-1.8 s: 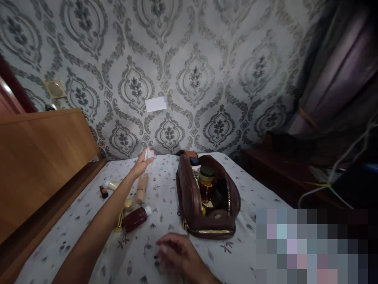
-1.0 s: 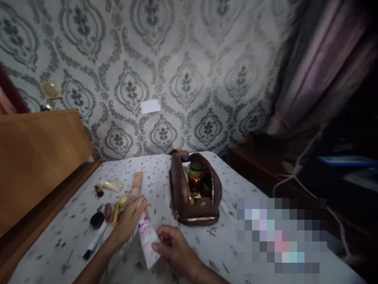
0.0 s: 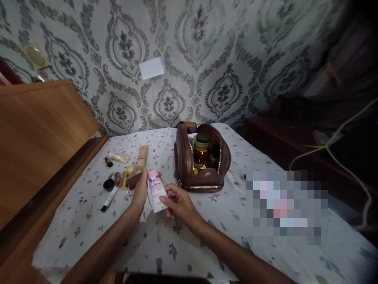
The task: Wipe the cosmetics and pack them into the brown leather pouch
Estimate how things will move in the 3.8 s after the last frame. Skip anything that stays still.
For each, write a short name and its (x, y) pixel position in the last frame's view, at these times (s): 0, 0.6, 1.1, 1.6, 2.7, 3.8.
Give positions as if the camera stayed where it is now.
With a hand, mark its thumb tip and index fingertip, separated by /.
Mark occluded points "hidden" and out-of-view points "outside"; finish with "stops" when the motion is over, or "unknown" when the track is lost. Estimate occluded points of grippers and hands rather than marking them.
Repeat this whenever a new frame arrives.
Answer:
pink and white cosmetic tube: (157, 190) (175, 201) (248, 144) (210, 148) (197, 155) (197, 155)
white wipe: (145, 207) (159, 203) (195, 190) (200, 185) (196, 189) (163, 202)
left hand: (149, 165)/(159, 177) (175, 206)/(175, 210) (198, 186)/(204, 170) (192, 183)/(207, 165) (189, 183)/(205, 174) (164, 205)/(168, 192)
right hand: (159, 195)/(163, 196) (177, 207)/(176, 187) (254, 146)/(253, 138) (218, 144)/(214, 148) (201, 156)/(201, 158) (223, 184)/(206, 178)

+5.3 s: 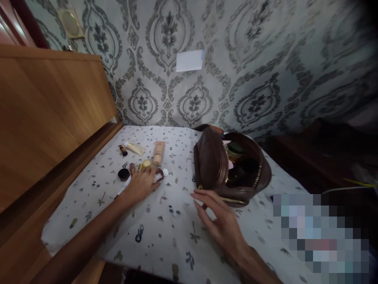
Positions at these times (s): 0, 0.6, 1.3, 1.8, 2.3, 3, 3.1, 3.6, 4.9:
white wipe: hidden (171, 195) (166, 190) (159, 189) (174, 197) (157, 196) (162, 195) (163, 195) (165, 202)
dark red bottle with white cap: (157, 177) (176, 192) (171, 199) (166, 200) (174, 205) (164, 211) (165, 212) (168, 211) (173, 216)
left hand: (158, 179)/(155, 172) (176, 195)/(174, 191) (173, 183)/(172, 186) (163, 181)/(165, 181) (176, 189)/(178, 189) (161, 195)/(161, 200) (165, 192)/(167, 192) (165, 198)/(165, 190) (166, 192)/(160, 201)
right hand: (198, 202)/(191, 196) (180, 194)/(175, 191) (181, 205)/(174, 191) (176, 202)/(174, 192) (174, 208)/(172, 195) (175, 205)/(172, 194) (176, 206)/(172, 193) (177, 202)/(175, 190) (166, 215)/(167, 210)

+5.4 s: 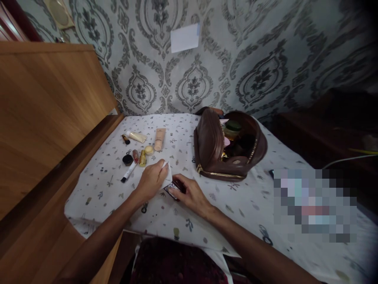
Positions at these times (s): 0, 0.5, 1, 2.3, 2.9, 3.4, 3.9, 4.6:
white wipe: (167, 175) (168, 178) (163, 168) (184, 183) (177, 176) (182, 183) (174, 172) (176, 176)
dark red bottle with white cap: (174, 188) (177, 177) (177, 177) (188, 171) (183, 175) (184, 171) (184, 173) hidden
left hand: (167, 164)/(164, 173) (165, 166)/(165, 155) (162, 171)/(164, 161) (178, 189)/(191, 184) (173, 179)/(183, 169) (176, 189)/(191, 182) (169, 176)/(181, 165) (171, 178)/(182, 167)
right hand: (168, 188)/(169, 185) (177, 175)/(170, 169) (177, 174)/(170, 168) (186, 166)/(184, 168) (184, 168)/(181, 169) (188, 164)/(185, 165) (186, 166)/(184, 163) unknown

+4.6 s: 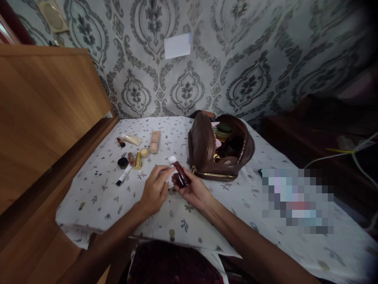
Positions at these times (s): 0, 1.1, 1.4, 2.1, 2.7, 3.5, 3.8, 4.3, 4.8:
white wipe: (171, 177) (173, 179) (177, 184) (166, 179) (163, 173) (174, 179) (177, 180) (218, 166) (217, 177)
dark red bottle with white cap: hidden (181, 172) (183, 167) (178, 169) (173, 183) (191, 170) (202, 185) (281, 135) (238, 136)
left hand: (166, 180)/(177, 168) (169, 180)/(178, 167) (174, 189)/(187, 177) (164, 177)/(171, 171) (158, 169)/(170, 166) (187, 186)/(186, 171) (188, 188)/(189, 172) (229, 167)/(224, 154) (214, 183)/(230, 163)

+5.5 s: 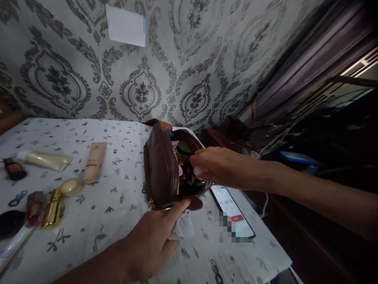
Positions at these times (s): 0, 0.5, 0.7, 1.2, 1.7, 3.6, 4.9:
white wipe: (184, 226) (183, 230) (183, 229) (180, 230) (178, 227) hidden (84, 184)
right hand: (200, 172)/(199, 174) (204, 176)/(196, 175) (202, 177)/(195, 173) (198, 170)/(195, 171) (198, 172)/(195, 173) outside (80, 269)/(87, 250)

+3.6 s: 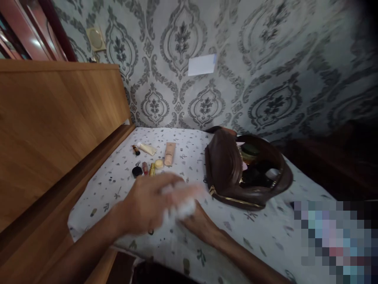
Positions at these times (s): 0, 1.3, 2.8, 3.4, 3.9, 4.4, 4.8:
white wipe: (183, 205) (170, 163) (182, 182) (184, 185) (180, 201) (187, 192) (249, 209)
small jar with round yellow lid: hidden hidden (185, 190) (185, 194) (185, 193) (220, 189) (295, 176)
left hand: (175, 201)/(191, 189) (163, 167)/(167, 160) (185, 175)/(184, 186) (192, 183)/(187, 187) (193, 178)/(188, 198) (193, 183)/(187, 183) (235, 211)/(249, 186)
right hand: (172, 209)/(175, 218) (176, 197)/(174, 196) (184, 194)/(186, 184) (183, 198)/(185, 187) (184, 198)/(189, 185) (225, 194)/(231, 181) (304, 178)/(308, 167)

